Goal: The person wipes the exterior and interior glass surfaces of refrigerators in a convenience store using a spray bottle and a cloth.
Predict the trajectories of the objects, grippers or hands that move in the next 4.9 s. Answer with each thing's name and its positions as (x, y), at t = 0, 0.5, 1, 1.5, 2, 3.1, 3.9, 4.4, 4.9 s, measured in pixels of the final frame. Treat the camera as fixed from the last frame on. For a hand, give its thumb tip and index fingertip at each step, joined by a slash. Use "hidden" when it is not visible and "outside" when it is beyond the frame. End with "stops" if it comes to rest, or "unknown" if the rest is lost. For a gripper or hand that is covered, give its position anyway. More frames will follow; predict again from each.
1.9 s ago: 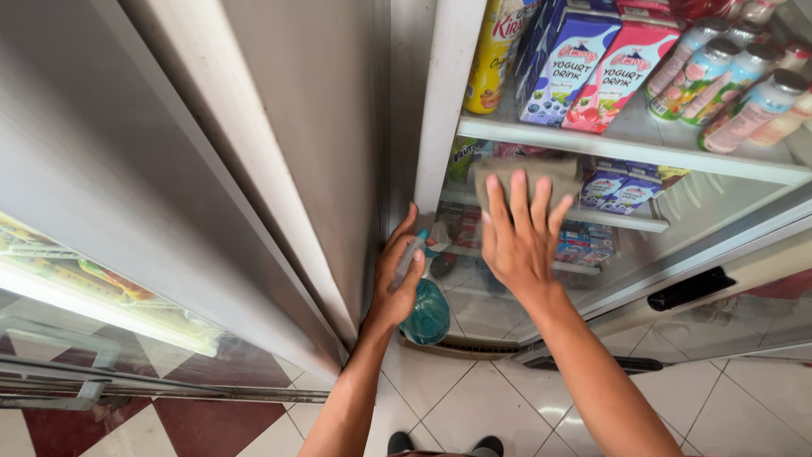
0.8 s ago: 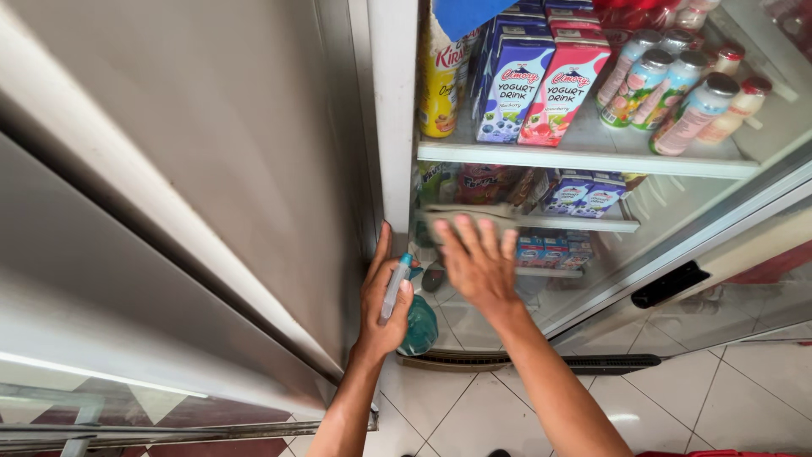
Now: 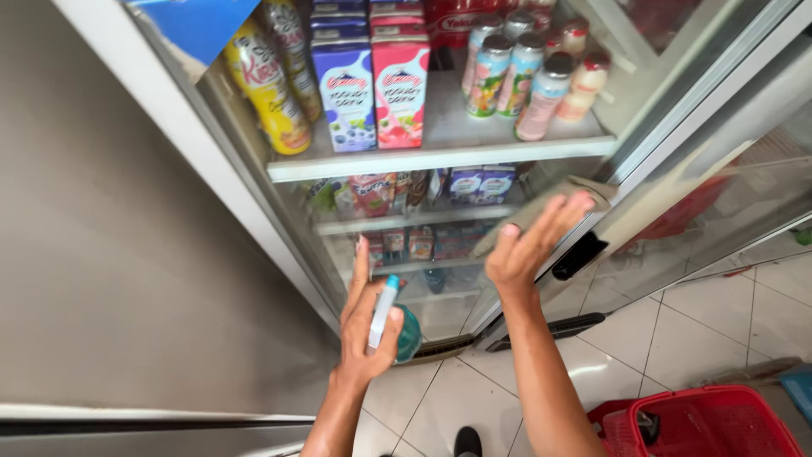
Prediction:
teal spray bottle: (398, 326) (482, 318) (538, 315) (548, 314) (561, 317) (331, 353) (310, 330) (330, 324) (388, 321)
folded grey-brown cloth: (546, 216) (568, 187) (592, 216) (575, 233) (609, 200) (369, 268) (361, 258) (348, 249) (526, 247)
left hand: (398, 303)/(397, 284) (490, 304)/(478, 281) (550, 294)/(535, 275) (558, 293)/(543, 273) (571, 297)/(550, 278) (318, 321)/(324, 309) (291, 296)/(304, 287) (314, 306)/(318, 289) (386, 303)/(386, 280)
right hand: (504, 225)/(550, 197) (502, 209)/(557, 174) (543, 231)/(580, 201) (542, 239)/(573, 214) (558, 216)/(592, 182) (374, 288)/(333, 276) (363, 275)/(326, 265) (352, 269)/(323, 254) (499, 252)/(539, 231)

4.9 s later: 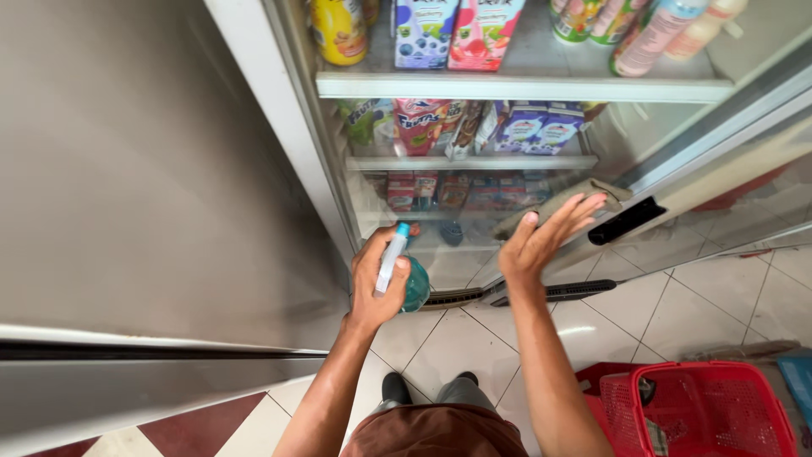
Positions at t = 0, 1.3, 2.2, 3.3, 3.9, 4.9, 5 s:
teal spray bottle: (407, 275) (521, 324) (513, 301) (402, 293) (307, 289) (285, 292) (286, 292)
folded grey-brown cloth: (565, 211) (629, 255) (582, 233) (532, 221) (330, 212) (369, 229) (370, 205)
left hand: (408, 256)/(407, 230) (549, 280)/(538, 279) (512, 280)/(508, 264) (396, 274)/(396, 261) (286, 262)/(294, 245) (265, 259)/(274, 240) (267, 259)/(282, 246)
right hand: (532, 213)/(583, 193) (640, 266)/(657, 245) (546, 238)/(598, 221) (486, 230)/(521, 210) (305, 239)/(301, 208) (358, 257)/(343, 230) (341, 236)/(335, 207)

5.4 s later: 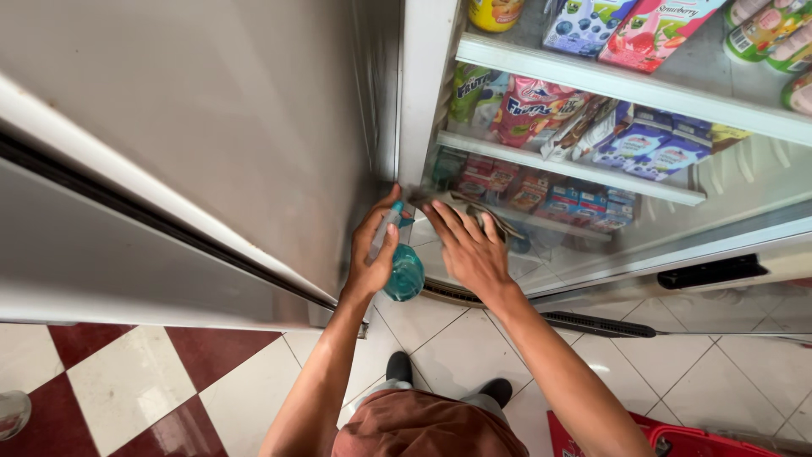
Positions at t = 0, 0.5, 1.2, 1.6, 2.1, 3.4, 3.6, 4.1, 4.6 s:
teal spray bottle: (400, 260) (408, 257) (412, 265) (425, 271) (478, 286) (639, 360) (661, 357) (639, 344) (618, 335)
folded grey-brown cloth: (462, 216) (442, 178) (446, 188) (559, 219) (500, 206) (691, 285) (704, 315) (765, 285) (692, 270)
left hand: (396, 221)/(401, 196) (394, 213)/(403, 208) (413, 226)/(418, 213) (428, 239)/(430, 231) (484, 258)/(482, 242) (655, 330)/(644, 311) (693, 320)/(675, 312) (661, 311)/(647, 302) (626, 307)/(617, 292)
right hand: (446, 244)/(429, 208) (425, 206)/(423, 169) (446, 220)/(429, 185) (509, 231)/(541, 210) (495, 235)/(486, 200) (659, 290)/(695, 273) (712, 319)/(729, 300) (749, 283)/(790, 266) (635, 264)/(692, 260)

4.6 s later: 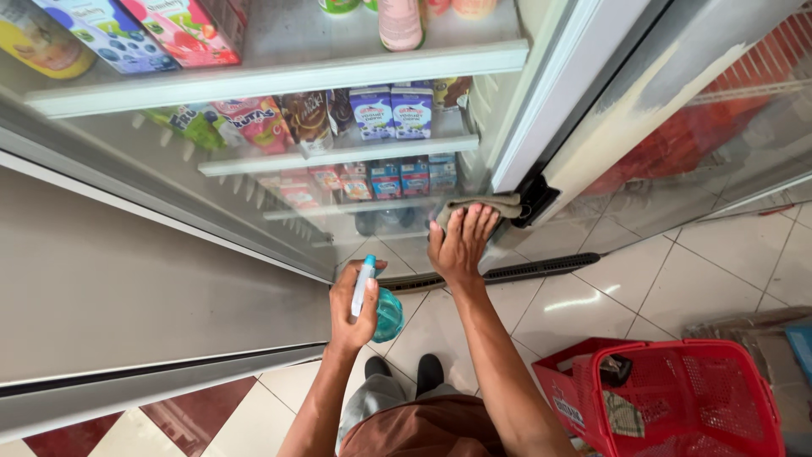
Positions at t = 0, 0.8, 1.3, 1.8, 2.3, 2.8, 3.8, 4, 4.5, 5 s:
teal spray bottle: (379, 306) (351, 299) (239, 319) (210, 303) (194, 300) (186, 298) (270, 310) (297, 310) (355, 319) (376, 313)
folded grey-brown cloth: (475, 211) (428, 217) (280, 234) (242, 226) (283, 241) (257, 243) (401, 242) (354, 239) (411, 255) (473, 216)
left hand: (373, 277)/(379, 263) (345, 280)/(352, 261) (215, 298)/(229, 279) (181, 277)/(191, 253) (168, 268)/(182, 244) (153, 271)/(169, 243) (266, 296)/(277, 277) (294, 297)/(301, 275) (355, 301)/(359, 282) (374, 297)/(376, 280)
right hand: (432, 222)/(461, 203) (387, 242)/(414, 211) (260, 263)/(241, 236) (225, 253)/(205, 226) (271, 269)/(252, 238) (251, 268)/(226, 241) (377, 240)/(418, 230) (331, 253)/(350, 234) (411, 245)/(453, 239) (423, 228)/(450, 217)

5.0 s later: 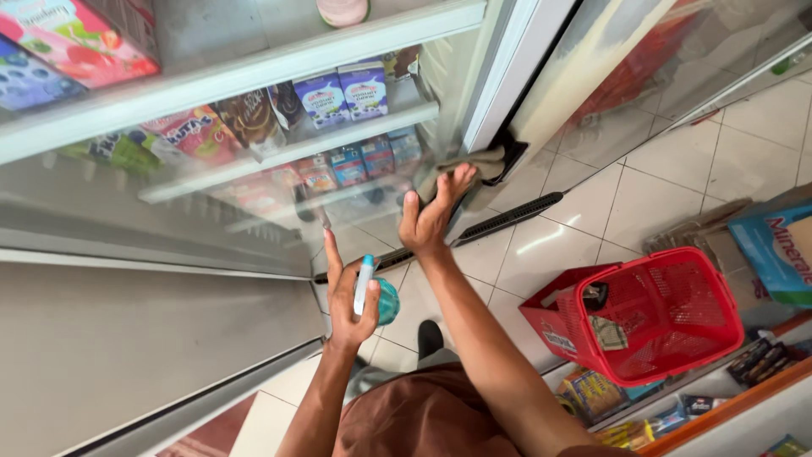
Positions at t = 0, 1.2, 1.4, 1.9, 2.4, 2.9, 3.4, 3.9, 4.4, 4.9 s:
teal spray bottle: (379, 296) (403, 291) (400, 294) (356, 306) (237, 354) (216, 349) (236, 335) (255, 334) (281, 337) (360, 323)
folded grey-brown cloth: (462, 173) (450, 197) (455, 190) (397, 216) (243, 252) (263, 247) (278, 266) (359, 242) (301, 247) (470, 206)
left hand: (374, 279)/(372, 262) (400, 270)/(398, 252) (396, 271)/(394, 251) (347, 286)/(349, 267) (203, 349)/(213, 325) (182, 337)/(187, 313) (204, 317)/(218, 299) (224, 311)/(225, 288) (253, 311)/(266, 294) (353, 291)/(363, 278)
right hand: (411, 197)/(438, 178) (422, 219)/(436, 192) (435, 215)/(438, 191) (373, 252)/(370, 221) (232, 299)/(203, 267) (265, 285)/(232, 265) (289, 281)/(255, 276) (373, 250)/(334, 262) (316, 264)/(270, 263) (474, 222)/(444, 211)

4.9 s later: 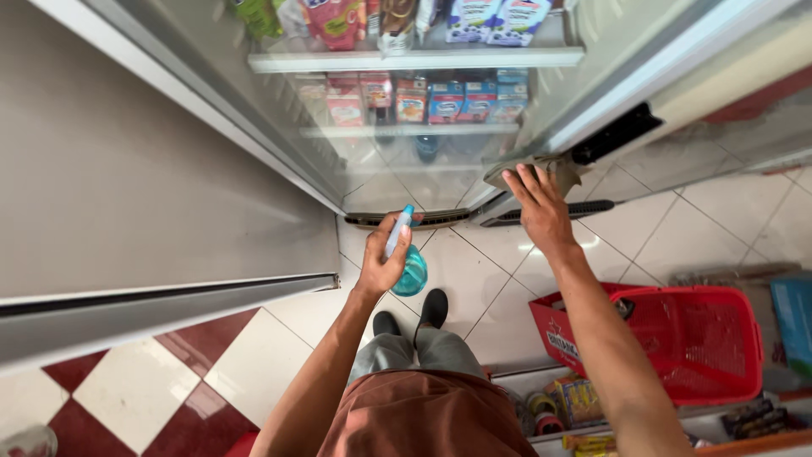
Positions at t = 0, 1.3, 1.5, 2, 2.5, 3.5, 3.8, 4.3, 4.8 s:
teal spray bottle: (406, 259) (434, 252) (426, 252) (379, 276) (338, 274) (247, 271) stops
folded grey-brown cloth: (533, 175) (513, 184) (484, 184) (447, 197) (448, 201) (255, 211) (205, 191) (227, 192) (237, 205)
left hand: (408, 226)/(417, 218) (451, 230)/(447, 225) (439, 234)/(438, 225) (387, 258)/(387, 251) (349, 251)/(349, 247) (236, 250)/(234, 241) (236, 243)/(235, 236) stops
right hand: (530, 193)/(508, 173) (472, 193)/(494, 170) (459, 195)/(465, 183) (418, 200)/(436, 181) (405, 192)/(430, 178) (246, 223)/(210, 222) (192, 206)/(146, 202) (233, 208)/(182, 209) (247, 217)/(200, 221)

